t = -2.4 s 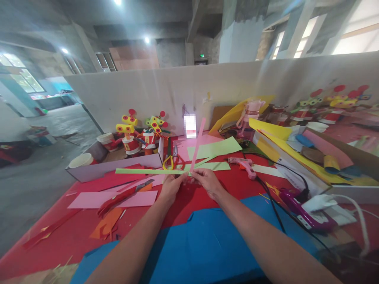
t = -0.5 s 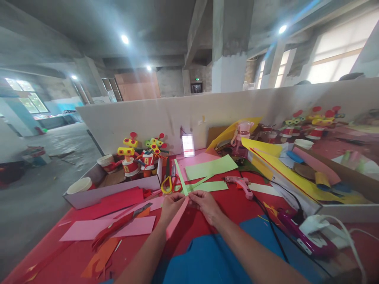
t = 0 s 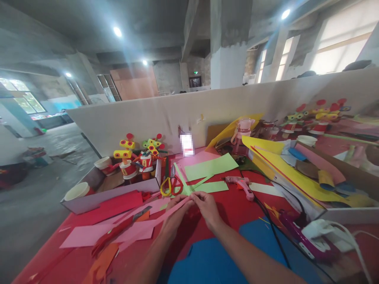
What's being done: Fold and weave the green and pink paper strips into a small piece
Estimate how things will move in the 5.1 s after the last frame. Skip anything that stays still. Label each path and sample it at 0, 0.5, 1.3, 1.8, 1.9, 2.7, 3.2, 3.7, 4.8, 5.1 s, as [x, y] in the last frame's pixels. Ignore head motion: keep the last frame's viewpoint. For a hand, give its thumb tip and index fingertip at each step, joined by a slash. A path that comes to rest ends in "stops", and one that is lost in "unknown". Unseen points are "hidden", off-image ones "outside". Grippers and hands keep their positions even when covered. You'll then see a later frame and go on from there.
right hand: [190, 194]/[189, 198] [190, 196]/[190, 201] [190, 200]/[191, 204] [189, 202]/[189, 202] [189, 201]/[190, 203] [191, 197]/[196, 197] [189, 200]/[192, 201] [189, 201]/[189, 201] [190, 196]/[190, 197] [190, 196]/[190, 197]

